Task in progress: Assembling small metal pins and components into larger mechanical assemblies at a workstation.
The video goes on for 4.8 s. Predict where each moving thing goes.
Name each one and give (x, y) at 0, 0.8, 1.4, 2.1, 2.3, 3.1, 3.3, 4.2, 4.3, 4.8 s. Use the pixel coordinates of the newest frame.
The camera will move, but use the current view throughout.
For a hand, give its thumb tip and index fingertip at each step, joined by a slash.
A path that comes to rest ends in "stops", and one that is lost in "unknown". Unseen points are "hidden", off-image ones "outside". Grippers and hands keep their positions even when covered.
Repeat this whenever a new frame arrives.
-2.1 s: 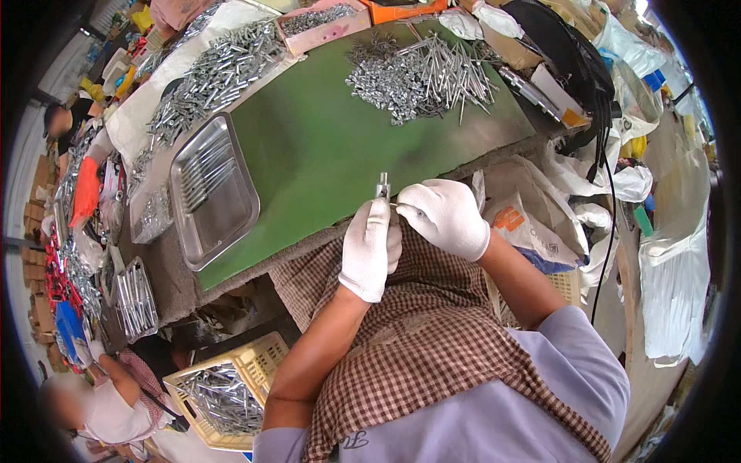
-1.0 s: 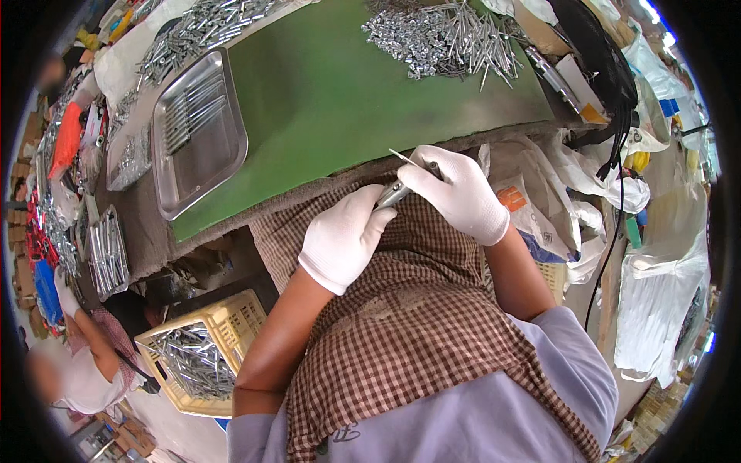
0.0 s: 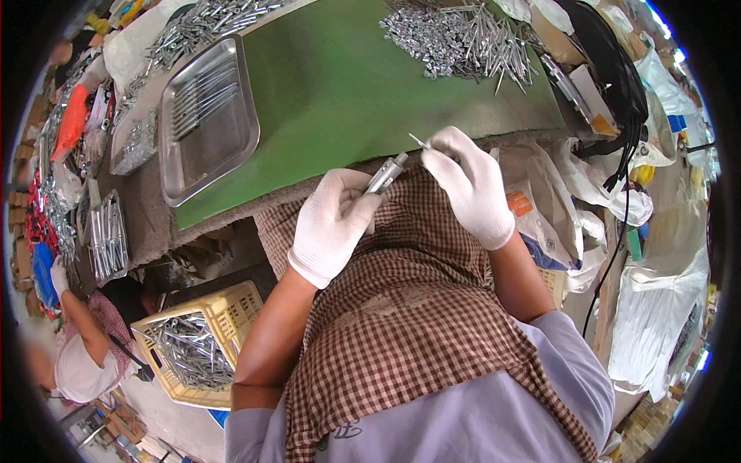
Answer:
silver metal tube assembly: (379, 185) (371, 188) (389, 215) (412, 207) (517, 238) hidden hidden hidden hidden hidden
thin metal pick tool: (423, 145) (387, 195) (412, 199) (439, 204) (461, 171) (527, 60) (541, 47) hidden hidden hidden
left hand: (372, 199)/(365, 187) (376, 190)/(369, 189) (403, 223)/(396, 229) (435, 224)/(425, 199) (478, 255)/(487, 202) (361, 146)/(365, 124) (363, 145)/(366, 125) (387, 148)/(379, 127) (392, 150)/(382, 128) (385, 157)/(379, 135)
right hand: (426, 152)/(429, 155) (387, 196)/(405, 197) (391, 220)/(407, 222) (423, 209)/(417, 195) (531, 227)/(519, 225) (523, 59)/(526, 57) (544, 52)/(537, 46) outside outside outside

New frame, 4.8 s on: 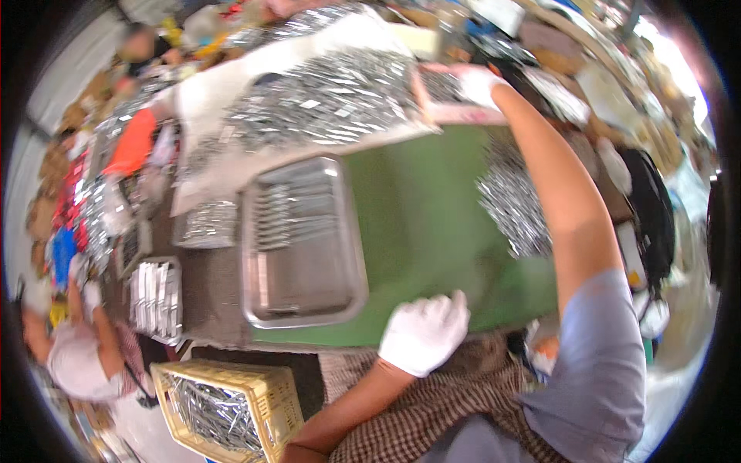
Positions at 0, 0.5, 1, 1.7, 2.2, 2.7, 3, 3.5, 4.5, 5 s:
left hand: (456, 316)/(455, 298) (445, 309)/(448, 294) (459, 257)/(465, 246) (460, 160)/(462, 153) (502, 167)/(500, 159) (507, 207)/(504, 197) (507, 172)/(501, 164) (507, 180)/(498, 175) (443, 146)/(445, 142) (446, 146)/(448, 142)
right hand: (460, 85)/(449, 77) (509, 191)/(505, 187) (530, 198)/(515, 191) (516, 154)/(519, 153) (516, 166)/(508, 156) (531, 172)/(520, 156) (521, 174)/(511, 157) (528, 196)/(520, 178) (501, 124)/(500, 121) (516, 196)/(516, 190)

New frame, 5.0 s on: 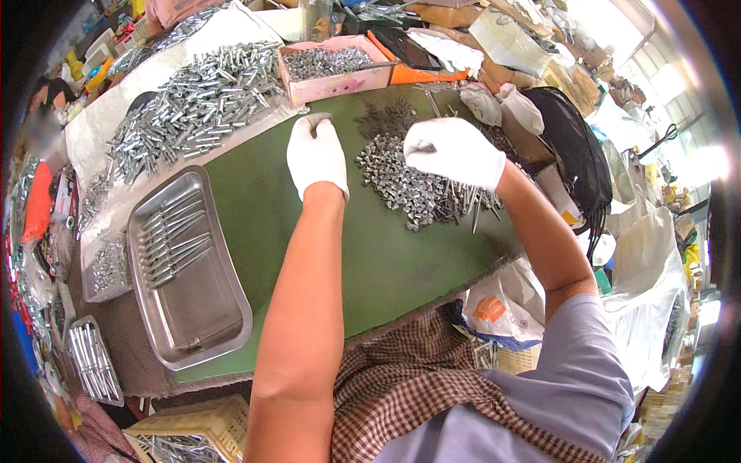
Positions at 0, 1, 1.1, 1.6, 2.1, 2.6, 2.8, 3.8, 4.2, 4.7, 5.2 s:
left hand: (323, 123)/(327, 118) (325, 124)/(328, 121) (325, 125)/(329, 120) (370, 120)/(366, 115) (386, 147)/(379, 145) (395, 136)/(388, 129) (390, 141)/(381, 140) (377, 144)/(365, 145) (375, 134)/(363, 139) (403, 121)/(389, 125) (329, 364)/(329, 360)
right hand: (412, 160)/(412, 154) (384, 97)/(387, 97) (371, 99)/(380, 96) (386, 114)/(383, 114) (412, 142)/(404, 128) (410, 135)/(405, 119) (411, 144)/(401, 128) (424, 183)/(422, 180) (427, 210)/(427, 201) (454, 297)/(442, 316) (367, 344)/(375, 346)

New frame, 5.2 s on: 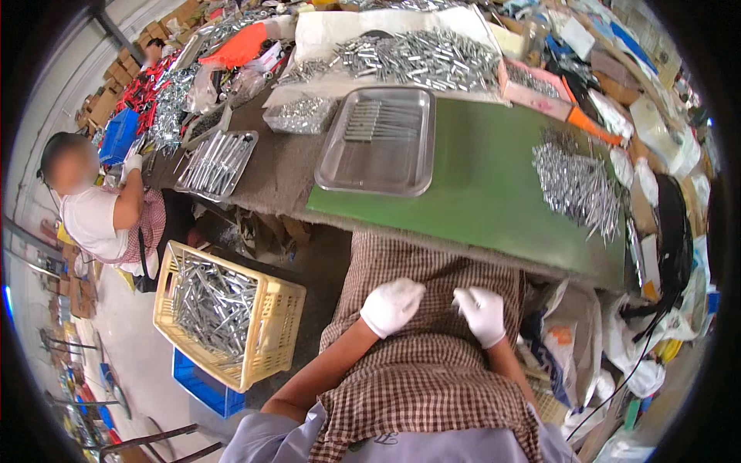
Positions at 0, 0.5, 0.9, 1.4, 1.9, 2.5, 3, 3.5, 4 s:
left hand: (416, 297)/(419, 292) (395, 284)/(398, 278) (390, 270)/(394, 265) (396, 269)/(401, 265) (315, 333)/(313, 325) (243, 348)/(210, 338) (249, 341)/(207, 331) (246, 345)/(213, 331) (176, 338)/(173, 338)
right hand: (458, 296)/(460, 306) (499, 312)/(493, 324) (490, 318)/(496, 314) (570, 343)/(574, 340) (504, 210)/(496, 212) (509, 192)/(500, 201) (499, 196)/(495, 202) (493, 199)/(490, 201) (482, 198)/(481, 197)

